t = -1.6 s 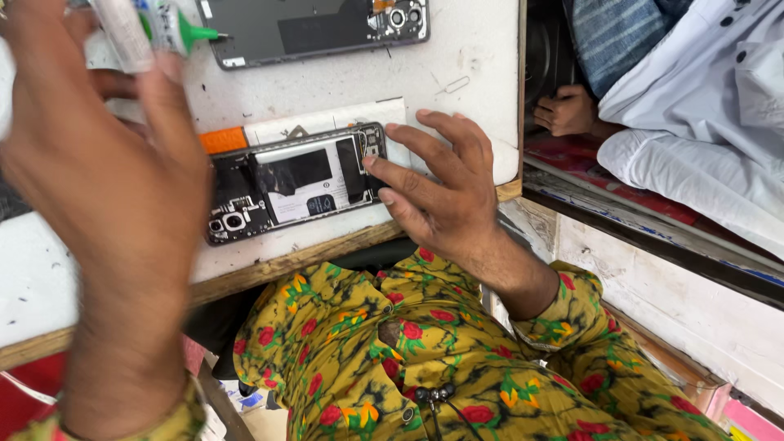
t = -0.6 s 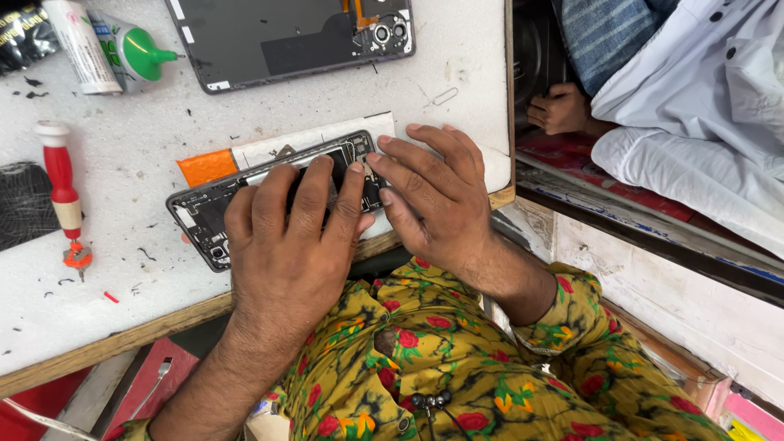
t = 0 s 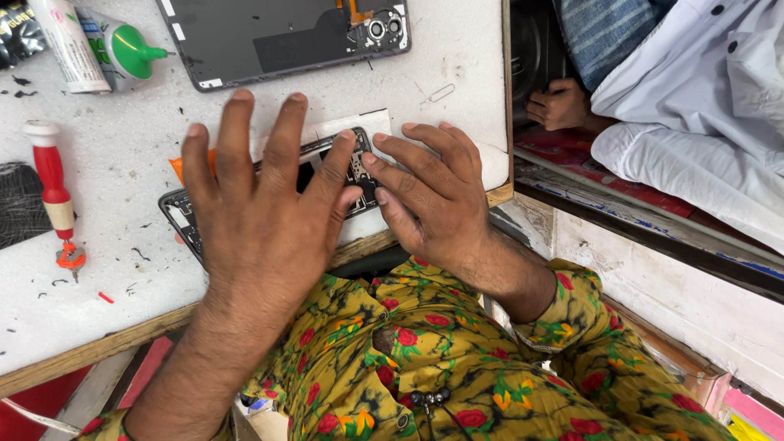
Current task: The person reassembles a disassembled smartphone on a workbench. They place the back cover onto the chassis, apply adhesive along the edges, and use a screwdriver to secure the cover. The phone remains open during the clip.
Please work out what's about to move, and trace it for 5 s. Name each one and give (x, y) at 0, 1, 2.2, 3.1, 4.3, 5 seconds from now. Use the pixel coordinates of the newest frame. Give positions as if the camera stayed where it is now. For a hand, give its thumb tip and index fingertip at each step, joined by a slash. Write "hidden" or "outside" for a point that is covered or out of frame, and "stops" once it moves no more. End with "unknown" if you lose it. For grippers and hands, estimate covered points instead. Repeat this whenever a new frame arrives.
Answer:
left hand: (359, 197)/(344, 139) (335, 176)/(341, 127) (358, 223)/(357, 189) (363, 214)/(357, 186) (356, 214)/(349, 198) (362, 218)/(357, 198)
right hand: (380, 192)/(368, 157) (368, 192)/(353, 145) (366, 198)/(343, 137) (367, 197)/(346, 136) (377, 193)/(370, 128) (521, 104)/(497, 73)

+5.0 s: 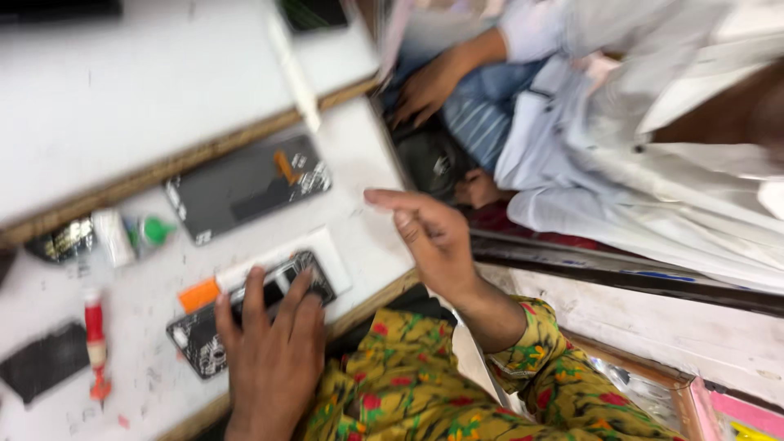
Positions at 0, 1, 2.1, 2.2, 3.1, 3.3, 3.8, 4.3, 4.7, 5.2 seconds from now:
open smartphone chassis: (251, 314) (262, 313) (255, 325) (252, 326) stops
left hand: (318, 317)/(311, 302) (324, 318)/(321, 305) (315, 360)/(308, 349) (315, 360)/(308, 348) (316, 337)/(314, 296) (318, 334)/(315, 292) (317, 339)/(315, 293) (317, 340)/(314, 296) (319, 338)/(315, 295) (319, 325)/(308, 290)
right hand: (395, 214)/(378, 199) (350, 273)/(339, 261) (341, 309)/(313, 286) (338, 310)/(314, 288) (347, 293)/(314, 277) (347, 294)/(315, 275) (351, 297)/(315, 277) (354, 294)/(317, 280) (338, 289)/(315, 270) (343, 274)/(328, 258)

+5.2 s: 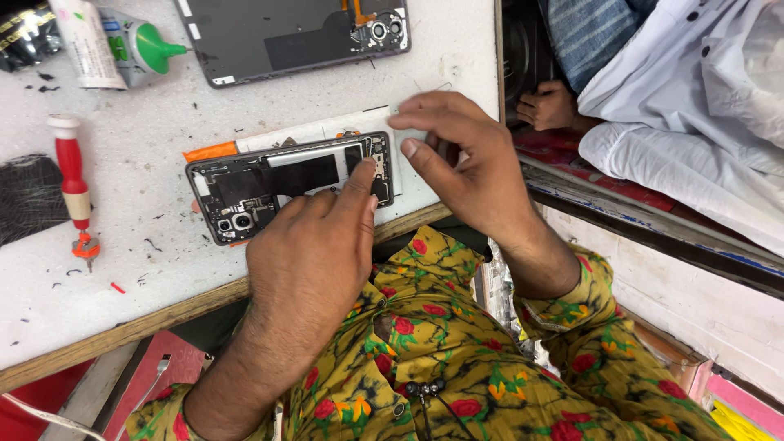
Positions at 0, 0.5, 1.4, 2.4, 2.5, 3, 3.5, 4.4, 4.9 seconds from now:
open smartphone chassis: (290, 187) (290, 191) (300, 191) (303, 193) (300, 193) (300, 190) (308, 182) (302, 202) (314, 192)
left hand: (371, 204)/(366, 157) (311, 279)/(292, 296) (283, 253)/(243, 212) (305, 237)/(258, 173) (305, 237)/(260, 172) (306, 236)/(260, 173) (335, 239)/(303, 182) (212, 202)/(183, 179) (233, 156)/(211, 173)
right hand: (409, 150)/(397, 123) (392, 228)/(418, 218) (404, 185)/(407, 166) (393, 180)/(404, 139) (390, 181)/(404, 145) (396, 199)/(379, 184) (373, 230)/(354, 195) (347, 241)/(329, 195) (346, 235)/(315, 205)

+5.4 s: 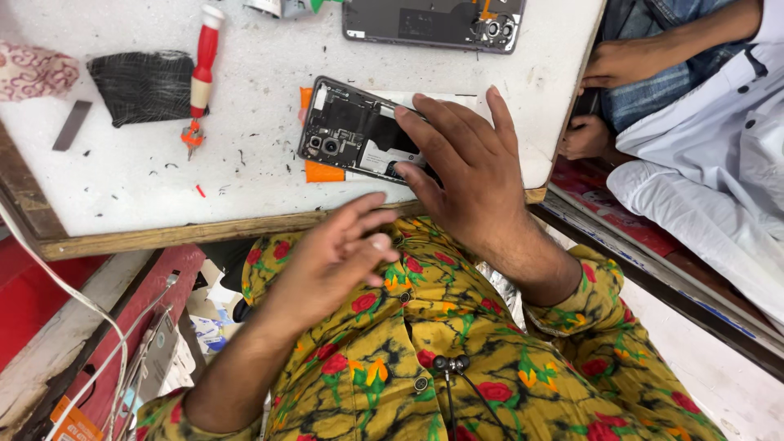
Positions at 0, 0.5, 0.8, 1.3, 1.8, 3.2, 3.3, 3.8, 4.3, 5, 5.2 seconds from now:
open smartphone chassis: (377, 135) (382, 139) (375, 136) (356, 146) (384, 134) (405, 144) stops
dark phone back cover: (432, 20) (432, 20) (432, 20) (432, 20) (432, 20) (437, 2) (429, 13) (427, 24) (423, 19) (430, 19) (427, 12)
left hand: (379, 238)/(377, 192) (391, 221)/(395, 185) (385, 221)/(387, 187) (359, 187)/(359, 186) (360, 113)/(366, 109) (400, 69)/(410, 53) (398, 67)/(405, 60) (339, 78)/(329, 66) (378, 91)/outside (339, 16)/(375, 7) (342, 16)/(374, 7)
right hand: (401, 169)/(405, 113) (392, 179)/(378, 101) (387, 180)/(387, 112) (411, 179)/(400, 143) (518, 144)/(519, 150) (518, 68)/(538, 22) (519, 66)/(538, 23) (523, 69)/(534, 29) stops

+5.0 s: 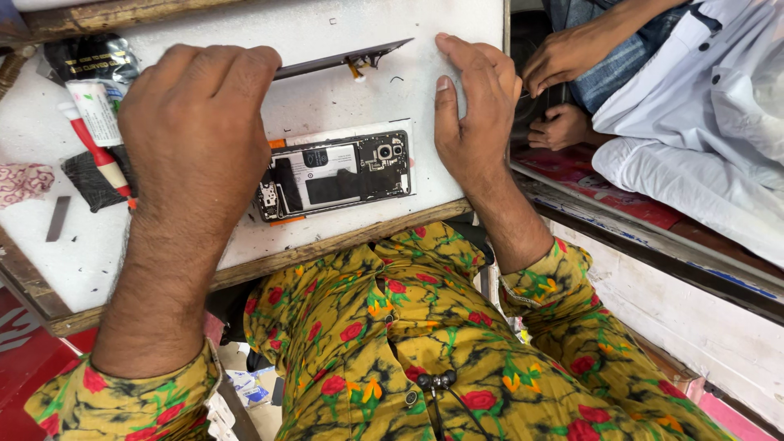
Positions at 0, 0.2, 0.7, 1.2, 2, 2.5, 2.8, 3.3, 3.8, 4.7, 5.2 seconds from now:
open smartphone chassis: (333, 175) (333, 175) (333, 175) (333, 175) (333, 175) (333, 175) (333, 175) (333, 175) (320, 155) (326, 164) (326, 164)
dark phone back cover: (321, 64) (317, 58) (285, 25) (317, 143) (321, 148) (210, 7) outside outside stops
flat white and orange box: (333, 132) (333, 132) (333, 132) (333, 132) (333, 132) (333, 132) (333, 132) (333, 132) (312, 120) stops
left hand: (233, 82)/(261, 68) (236, 81)/(261, 68) (225, 77)/(221, 46) (253, 208)/(262, 177) (258, 214)/(255, 185) (188, 115)/(175, 74) outside (262, 167)/(223, 120) (260, 185)/(229, 148) (201, 179)/(187, 164) (200, 197)/(185, 183)
right hand: (445, 82)/(444, 43) (445, 81)/(443, 42) (437, 95)/(428, 64) (440, 164)/(424, 129) (411, 187)/(414, 180) (552, 106)/(568, 73) (529, 125)/(528, 114) (411, 183)/(421, 139) (393, 169)/(407, 106) unknown

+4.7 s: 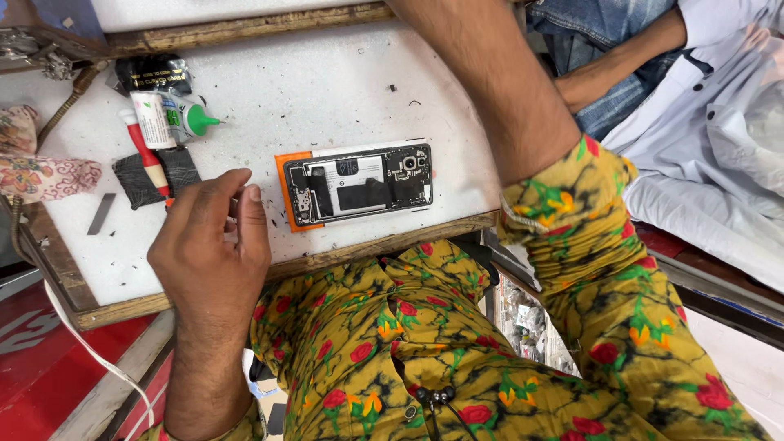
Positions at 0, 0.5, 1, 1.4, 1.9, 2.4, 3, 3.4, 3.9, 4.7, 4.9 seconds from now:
glue tube with green nozzle: (168, 119) (168, 119) (168, 119) (176, 123) (208, 284) (255, 251) (259, 241) (264, 240) (265, 236) stops
left hand: (251, 188)/(242, 174) (247, 206)/(236, 192) (152, 197)/(138, 193) (186, 133)/(142, 114) (178, 276)/(198, 260) (255, 254)/(236, 229) (240, 238)/(243, 218) (235, 240)/(251, 219) (235, 240)/(252, 217) (239, 231)/(258, 216) (237, 230)/(259, 215)

